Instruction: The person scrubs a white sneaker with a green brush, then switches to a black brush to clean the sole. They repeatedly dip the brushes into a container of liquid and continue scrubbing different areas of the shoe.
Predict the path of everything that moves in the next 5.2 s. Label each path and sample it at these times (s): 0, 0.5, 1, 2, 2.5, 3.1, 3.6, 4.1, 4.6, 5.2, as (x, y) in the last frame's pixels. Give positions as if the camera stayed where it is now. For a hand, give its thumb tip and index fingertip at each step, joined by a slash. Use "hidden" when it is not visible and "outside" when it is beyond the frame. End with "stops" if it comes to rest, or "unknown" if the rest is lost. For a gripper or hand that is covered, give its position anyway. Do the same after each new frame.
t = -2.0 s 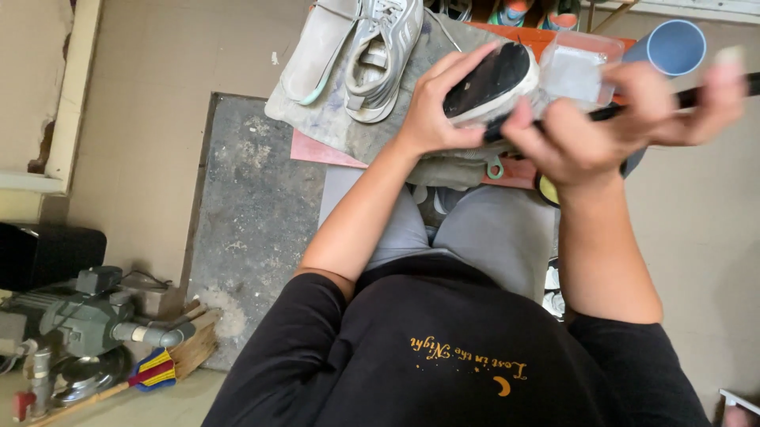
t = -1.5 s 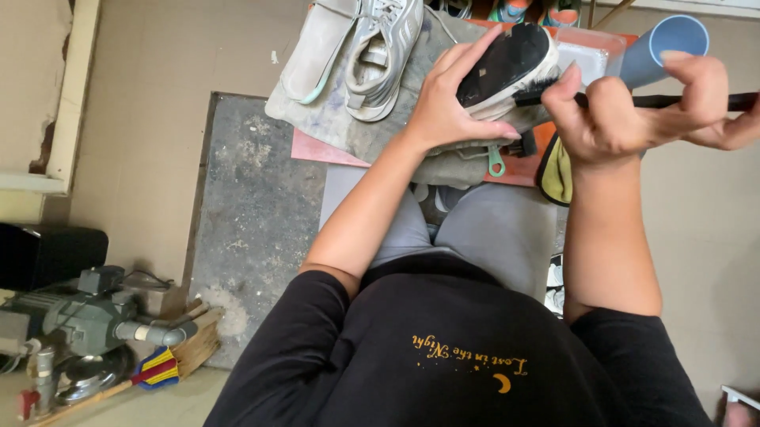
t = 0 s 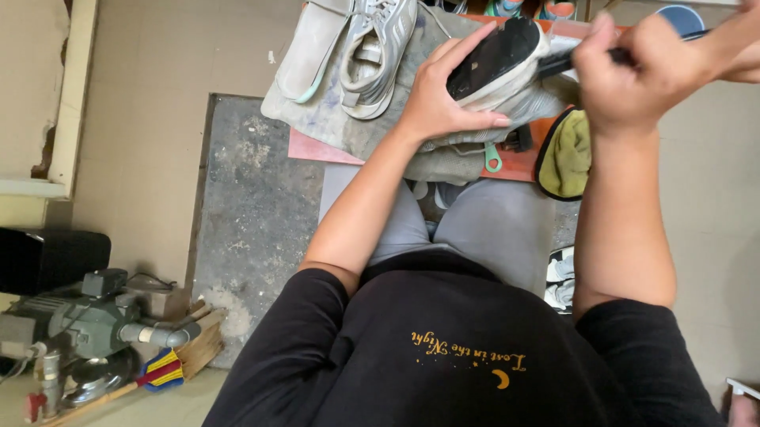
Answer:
white and grey sneaker: (502, 81) (496, 70) (497, 64) (508, 58) (506, 52) (501, 62) (482, 63) (434, 103) (419, 126) (435, 134)
long-handled black brush: (629, 56) (622, 65) (576, 88) (559, 103) (595, 79) (630, 67) (603, 48) (501, 104) (515, 93) (540, 79)
left hand: (507, 121)/(491, 26) (504, 115)/(486, 23) (492, 87)/(489, 16) (481, 102)/(478, 8) (484, 102)/(476, 5) (485, 103)/(473, 9) (463, 97)/outside (425, 138)/(424, 44) (427, 154)/(431, 74) (464, 148)/(470, 96)
right hand: (612, 20)/(631, 61) (560, 46)/(596, 84) (507, 79)/(513, 98) (512, 75)/(522, 83) (530, 63)/(539, 85) (567, 51)/(583, 83) (633, 30)/(620, 70) (500, 105)/(501, 106) (470, 122)/(518, 96) (461, 94)/(491, 102)

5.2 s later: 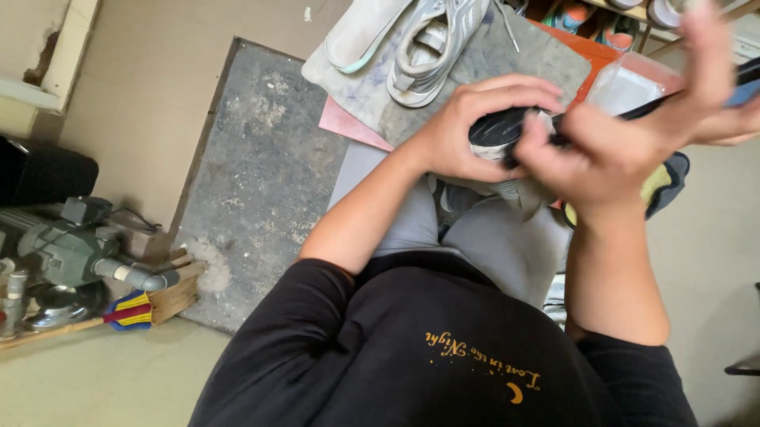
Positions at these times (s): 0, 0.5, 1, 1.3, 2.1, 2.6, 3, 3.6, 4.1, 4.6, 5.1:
white and grey sneaker: (505, 142) (522, 139) (536, 136) (540, 131) (538, 129) (530, 129) (536, 132) (533, 139) (532, 136) (529, 128) (549, 118)
long-handled black brush: (635, 113) (620, 104) (635, 94) (648, 88) (645, 68) (645, 76) (639, 61) (640, 78) (648, 77) (664, 98) (707, 67)
left hand: (530, 164)/(558, 112) (530, 154)/(551, 94) (542, 150)/(569, 85) (543, 147)/(575, 80) (547, 143)/(571, 75) (539, 149)/(566, 78) (537, 152)/(574, 69) (532, 155)/(566, 81) (538, 155)/(572, 78) (541, 157)/(569, 86) (525, 151)/(566, 77)
right hand: (545, 107)/(570, 123) (591, 80)/(618, 105) (611, 70)/(650, 104) (617, 69)/(643, 107) (628, 32)/(643, 61) (579, 68)/(608, 101) (602, 42)/(630, 74) (583, 70)/(617, 97) (594, 58)/(606, 96) (562, 118)/(583, 110) (576, 87)/(654, 96)

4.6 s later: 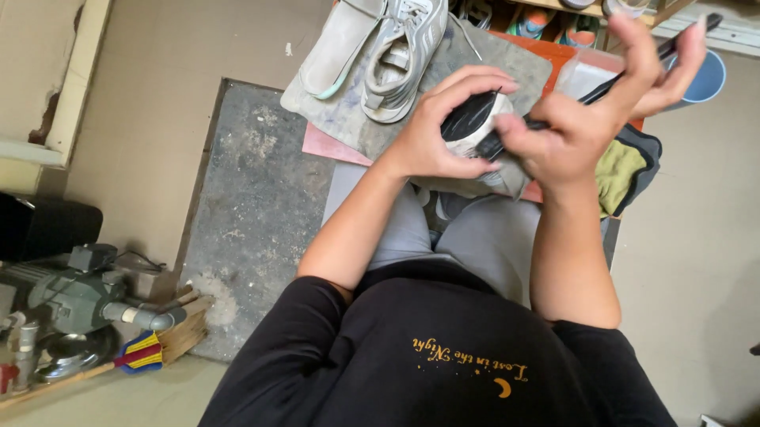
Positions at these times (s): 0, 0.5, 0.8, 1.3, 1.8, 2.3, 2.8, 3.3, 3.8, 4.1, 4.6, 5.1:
white and grey sneaker: (484, 133) (498, 121) (505, 105) (511, 89) (504, 77) (509, 95) (508, 86) (487, 76) (474, 67) (463, 90) (458, 97) (453, 108)
long-handled black brush: (597, 91) (635, 59) (621, 59) (615, 58) (628, 60) (616, 65) (640, 68) (615, 120) (542, 147) (504, 146) (506, 154) (509, 155)
left hand: (501, 158)/(512, 91) (478, 154)/(509, 82) (494, 73)/(520, 54) (508, 55)/(521, 43) (492, 42)/(503, 25) (508, 47)/(519, 31) (511, 43)/(521, 28) (485, 82)/(452, 19) (483, 95)/(429, 71) (465, 148)/(416, 116) (457, 158)/(446, 130) (453, 124)/(436, 147)
right hand: (507, 120)/(532, 110) (521, 90)/(597, 89) (537, 92)/(585, 70) (500, 131)/(548, 94) (496, 121)/(570, 88) (527, 97)/(611, 71) (497, 111)/(582, 84) (617, 115)/(615, 135) (528, 132)/(538, 129) (480, 141)/(507, 115) (480, 154)/(502, 137) (490, 149)/(495, 140)

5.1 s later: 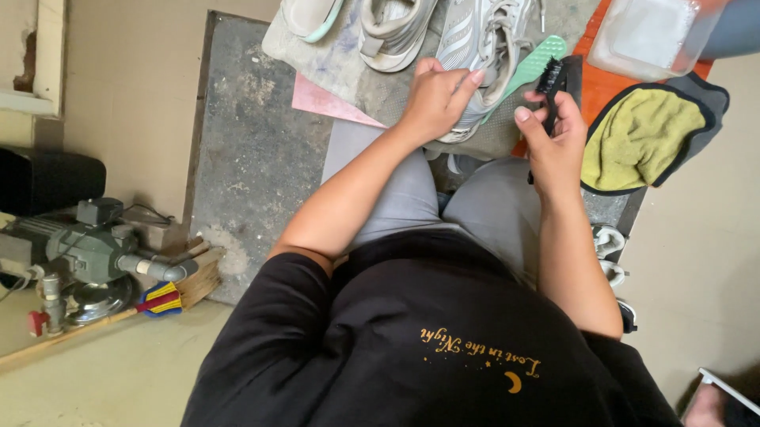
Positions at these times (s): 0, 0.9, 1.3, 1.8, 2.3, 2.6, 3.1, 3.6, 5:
white and grey sneaker: (480, 53) (475, 69) (473, 72) (479, 63) stops
long-handled black brush: (545, 116) (547, 128) (544, 127) (542, 125) (575, 116) (565, 118) (563, 126) stops
left hand: (478, 76)/(455, 104) (465, 129)/(459, 118) (462, 138)/(465, 136) (482, 119)/(468, 95) (475, 131)/(458, 133) (471, 120)/(460, 132) (466, 108)/(464, 125) (481, 136)/(482, 115) (495, 119)/(478, 108)
right hand: (522, 108)/(529, 97) (526, 122)/(530, 115) (526, 120)/(529, 112) (530, 123)/(548, 108) (565, 110)/(581, 101) (555, 114)/(572, 105) (552, 120)/(569, 111) (551, 120)/(567, 112) (558, 120)/(567, 111)

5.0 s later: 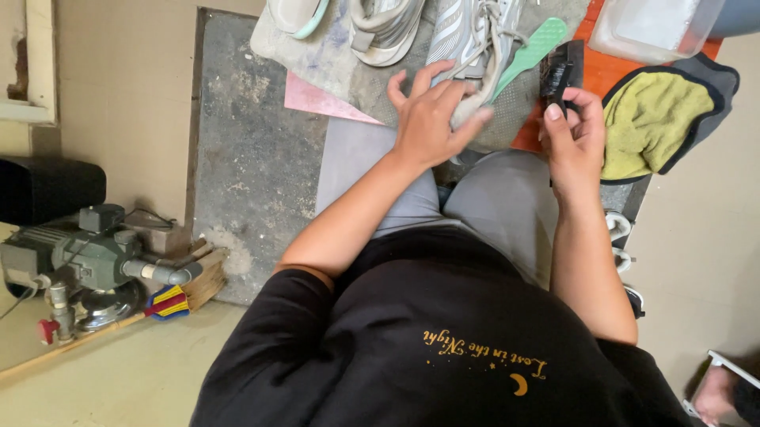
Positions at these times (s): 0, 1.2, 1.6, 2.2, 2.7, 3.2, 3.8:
white and grey sneaker: (473, 50) (490, 25) (489, 27) (486, 27) (496, 28) stops
long-handled black brush: (556, 113) (539, 78) (548, 57) (537, 49) (537, 69) (582, 31) (583, 42)
left hand: (489, 110)/(472, 98) (447, 56)/(443, 53) (455, 57)/(441, 72) (458, 58)/(440, 73) (456, 56)/(434, 77) (457, 58)/(432, 79) (457, 55)/(426, 80)
right hand: (555, 108)/(565, 98) (468, 96)/(487, 90) (471, 94)/(505, 69) (462, 96)/(496, 67) (460, 113)/(494, 86) (503, 54)/(544, 39) (491, 63)/(538, 49)

